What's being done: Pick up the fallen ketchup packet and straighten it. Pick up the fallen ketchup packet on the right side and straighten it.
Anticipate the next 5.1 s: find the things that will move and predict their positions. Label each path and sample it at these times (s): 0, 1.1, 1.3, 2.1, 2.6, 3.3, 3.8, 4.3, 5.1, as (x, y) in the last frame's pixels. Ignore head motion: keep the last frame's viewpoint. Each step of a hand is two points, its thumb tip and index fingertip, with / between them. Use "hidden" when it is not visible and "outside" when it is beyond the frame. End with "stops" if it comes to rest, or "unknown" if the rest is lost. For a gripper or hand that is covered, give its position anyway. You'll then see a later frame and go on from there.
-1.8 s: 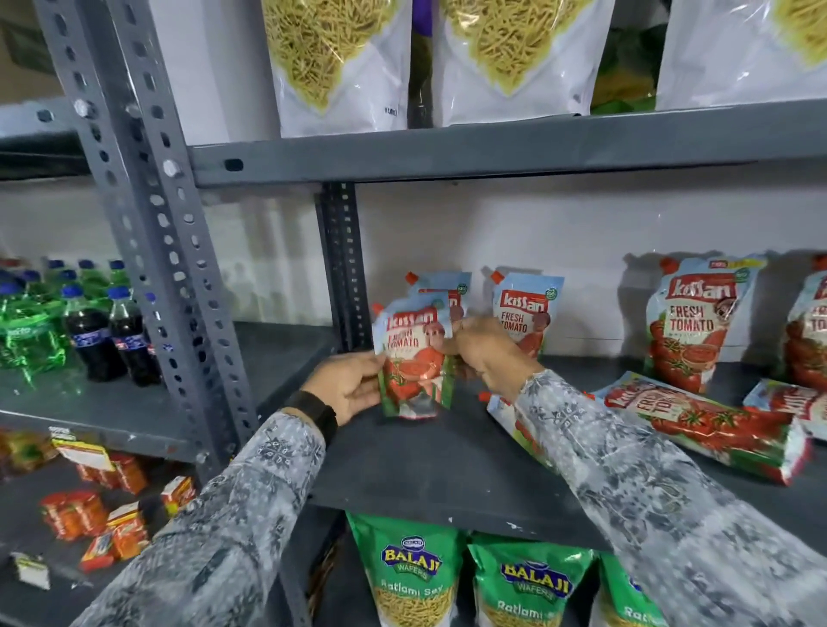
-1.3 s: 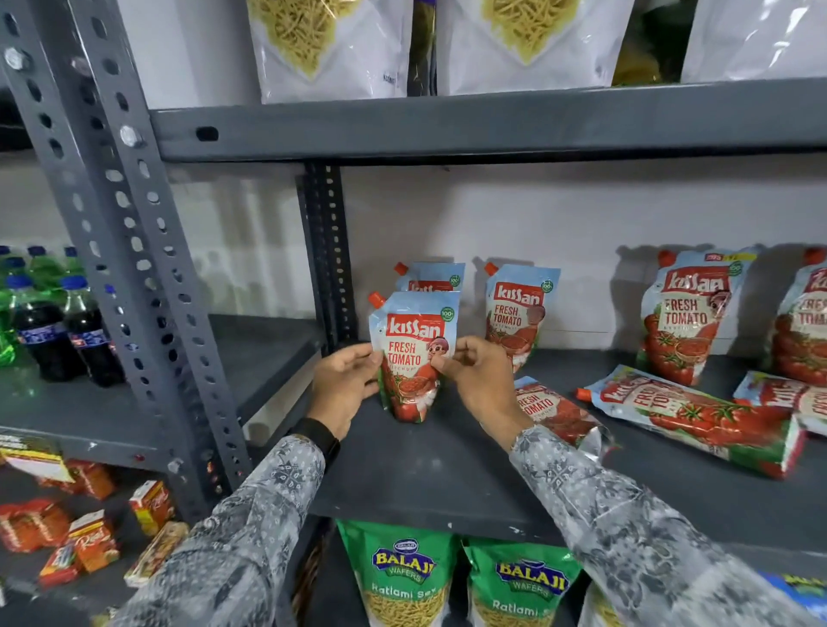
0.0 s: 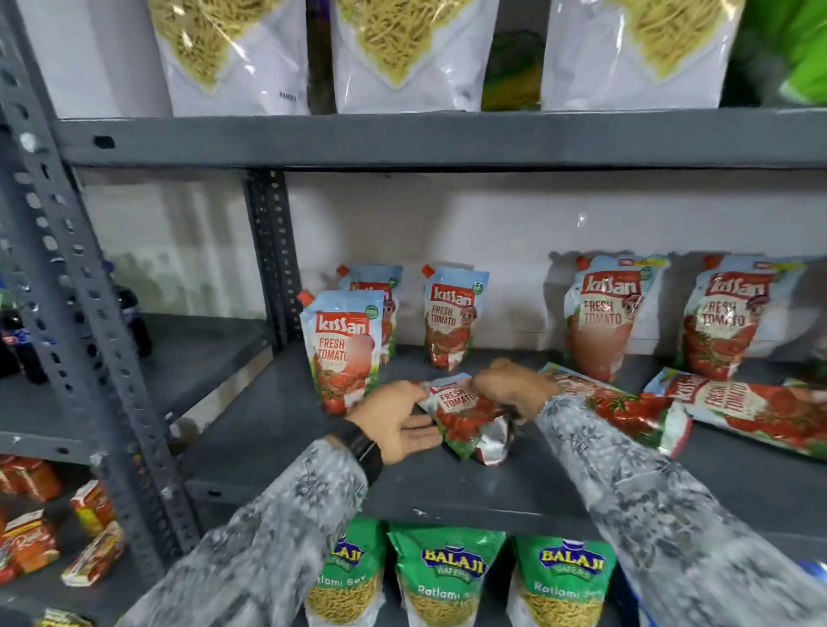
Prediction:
small Kissan ketchup pouch: (465, 416) (464, 361) (456, 365) stops
large Kissan ketchup pouch: (620, 411) (620, 411) (620, 411) (629, 414) (609, 353) stops
large Kissan ketchup pouch: (747, 410) (747, 410) (747, 410) (747, 410) (747, 410) (747, 410) (747, 410) (805, 418) (784, 366)
left hand: (431, 395)/(433, 401) (419, 368)/(417, 347) (461, 399)/(470, 374) (606, 403)/(614, 403) (576, 350)/(577, 329) (575, 368)/(558, 344) (746, 389)/(740, 387) (802, 423)/(797, 429) (736, 356)/(731, 347)
right hand: (465, 390)/(480, 395) (499, 361)/(514, 334) (579, 338)/(578, 316) (632, 387)/(630, 382) (633, 366)/(624, 366) (636, 374)/(638, 348) (795, 348)/(776, 344) (770, 381)/(757, 383) (797, 384)/(810, 370)

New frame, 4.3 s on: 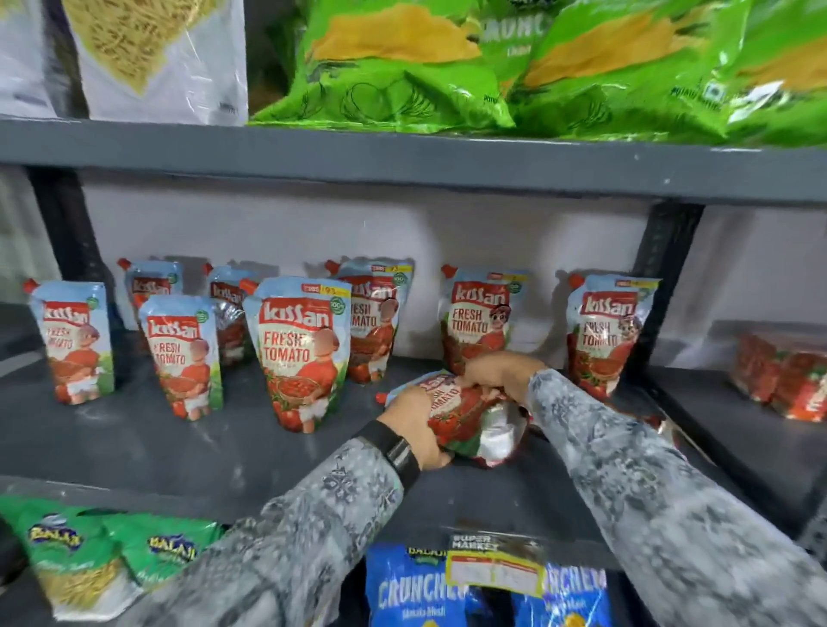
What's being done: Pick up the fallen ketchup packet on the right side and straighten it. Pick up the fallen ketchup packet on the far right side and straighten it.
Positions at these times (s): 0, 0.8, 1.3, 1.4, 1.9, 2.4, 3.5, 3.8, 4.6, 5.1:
large Kissan ketchup pouch: (463, 416) (444, 367) stops
large Kissan ketchup pouch: (601, 432) (601, 432) (601, 432) (601, 432) (601, 432) (593, 436) (633, 387) (643, 388) (648, 394) (648, 394)
left hand: (452, 421)/(456, 427) (408, 357)/(418, 349) (409, 356)/(415, 345) (405, 358)/(405, 341) (557, 420)/(553, 433) (561, 424)/(573, 423) (598, 381)/(618, 381) (605, 378)/(642, 385) (414, 391)/(405, 382) (400, 347)/(416, 350)
right hand: (461, 382)/(462, 384) (459, 385)/(470, 372) (456, 384)/(476, 352) (466, 381)/(486, 349) (613, 366)/(615, 365) (601, 394)/(601, 399) (693, 398)/(670, 399) (706, 395)/(653, 391) (571, 418)/(559, 424) (476, 395)/(470, 397)

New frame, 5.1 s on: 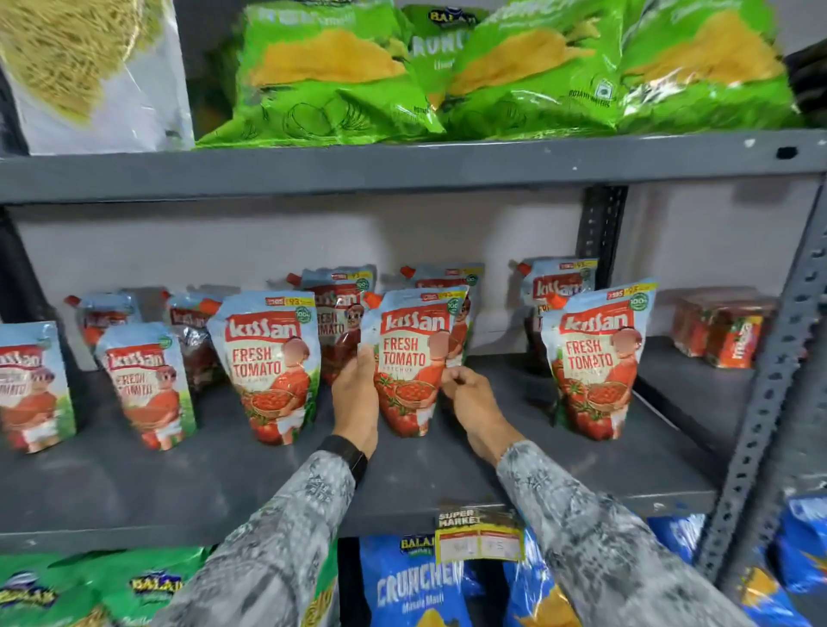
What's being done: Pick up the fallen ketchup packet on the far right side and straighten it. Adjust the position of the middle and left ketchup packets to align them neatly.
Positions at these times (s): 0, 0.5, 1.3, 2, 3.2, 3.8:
large Kissan ketchup pouch: (269, 365) (269, 365) (269, 365) (269, 365) (267, 365) (307, 371)
large Kissan ketchup pouch: (412, 361) (408, 363) (418, 358) (453, 363) stops
left hand: (369, 347)/(384, 349) (364, 347)/(382, 352) (372, 346)/(392, 352) (400, 353)/(436, 357) (208, 352)/(259, 353) (250, 360)/(301, 361)
right hand: (446, 384)/(441, 386) (430, 403)/(434, 392) (460, 389)/(464, 404) (498, 353)/(458, 349) (318, 354)/(295, 355) (350, 358)/(322, 364)

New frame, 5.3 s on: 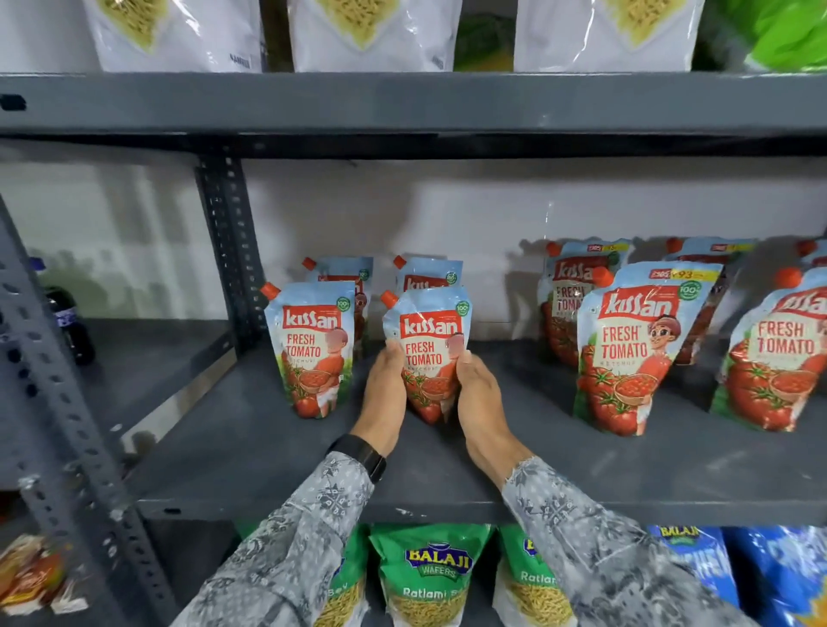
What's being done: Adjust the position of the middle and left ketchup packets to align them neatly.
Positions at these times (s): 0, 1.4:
left hand: (399, 341)/(420, 341) (273, 349)/(300, 349)
right hand: (462, 358)/(441, 358) (330, 350)/(318, 363)

